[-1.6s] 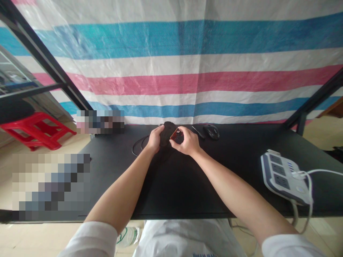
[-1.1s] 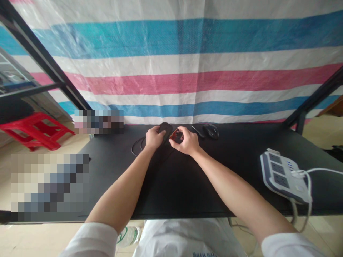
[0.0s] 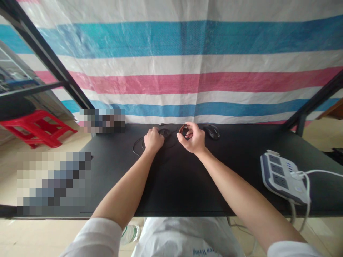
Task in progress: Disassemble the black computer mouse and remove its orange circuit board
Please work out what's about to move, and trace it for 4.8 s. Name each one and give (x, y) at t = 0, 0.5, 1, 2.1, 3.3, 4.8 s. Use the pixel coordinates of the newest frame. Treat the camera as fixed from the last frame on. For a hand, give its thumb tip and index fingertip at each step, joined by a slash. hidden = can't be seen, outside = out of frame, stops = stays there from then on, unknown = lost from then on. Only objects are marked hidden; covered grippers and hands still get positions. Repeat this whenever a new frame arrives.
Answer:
orange circuit board with scroll wheel and cable: (183, 131) (184, 139) (187, 138) (183, 141) (181, 138) (182, 138)
left hand: (160, 134)/(159, 129) (177, 129)/(179, 136) (183, 137)/(183, 138) (184, 132)/(185, 137) (179, 130)/(182, 131) (180, 129)/(183, 133)
right hand: (176, 134)/(183, 124) (181, 143)/(184, 130) (181, 143)/(187, 131) (181, 144)/(184, 132) (183, 142)/(187, 140) (186, 144)/(188, 150)

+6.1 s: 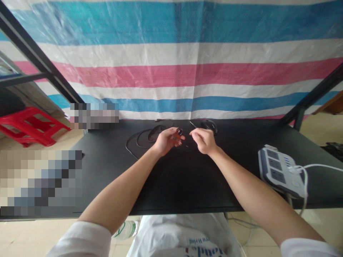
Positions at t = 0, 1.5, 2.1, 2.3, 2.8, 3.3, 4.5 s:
orange circuit board with scroll wheel and cable: (180, 136) (185, 136) (186, 136) (187, 140) (187, 150) (183, 146) (182, 147)
left hand: (178, 129)/(181, 131) (181, 142)/(183, 133) (179, 140)/(186, 134) (184, 145)/(186, 138) (183, 155)/(186, 149) (179, 147)/(183, 141) (133, 122)/(134, 121)
right hand: (192, 133)/(190, 139) (191, 132)/(188, 132) (193, 132)/(191, 133) (193, 130)/(191, 131) (195, 123)/(195, 130) (195, 129)/(195, 133) (229, 114)/(216, 120)

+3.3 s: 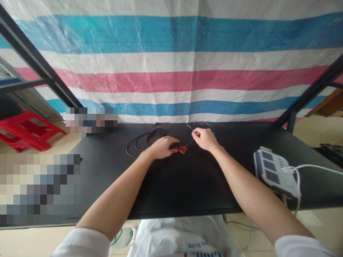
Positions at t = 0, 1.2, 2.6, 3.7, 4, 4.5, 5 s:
left hand: (177, 150)/(181, 144) (132, 126)/(133, 125) (139, 128)/(140, 128) (174, 142)/(179, 138) (176, 144)/(181, 140) (178, 150)/(180, 147) (179, 147)/(183, 144)
right hand: (193, 132)/(192, 136) (225, 117)/(213, 123) (218, 117)/(211, 125) (182, 145)/(180, 146) (184, 146)/(181, 146) (182, 149)/(183, 150) (183, 146)/(183, 148)

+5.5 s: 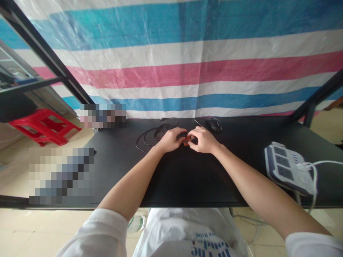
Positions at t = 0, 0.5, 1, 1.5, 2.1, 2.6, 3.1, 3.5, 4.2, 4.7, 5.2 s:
orange circuit board with scroll wheel and cable: (187, 141) (187, 139) (187, 140) (189, 136) (189, 134) (188, 134) (188, 132) stops
black mouse bottom shell: (162, 131) (162, 131) (162, 131) (162, 131) (163, 129) (162, 128) (172, 125) (182, 129) stops
left hand: (183, 137)/(188, 132) (183, 138)/(189, 129) (182, 139)/(189, 129) (154, 122)/(156, 115) (170, 130)/(159, 124) (167, 129)/(158, 127) (179, 132)/(167, 122) (188, 139)/(180, 128) (188, 137)/(181, 133) (190, 138)/(185, 131) (191, 140)/(187, 131)
right hand: (189, 141)/(188, 139) (187, 137)/(185, 132) (187, 139)/(183, 134) (190, 134)/(188, 130) (191, 133)/(188, 129) (190, 132)/(188, 128) stops

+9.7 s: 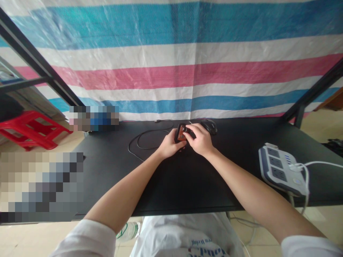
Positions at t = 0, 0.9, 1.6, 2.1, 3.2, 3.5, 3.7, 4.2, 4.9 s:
black mouse bottom shell: (179, 133) (179, 134) (179, 134) (179, 134) (179, 138) (179, 139) stops
left hand: (186, 142)/(183, 133) (186, 141)/(182, 133) (186, 141)/(183, 132) (186, 140)/(182, 133) (186, 137)/(183, 134) stops

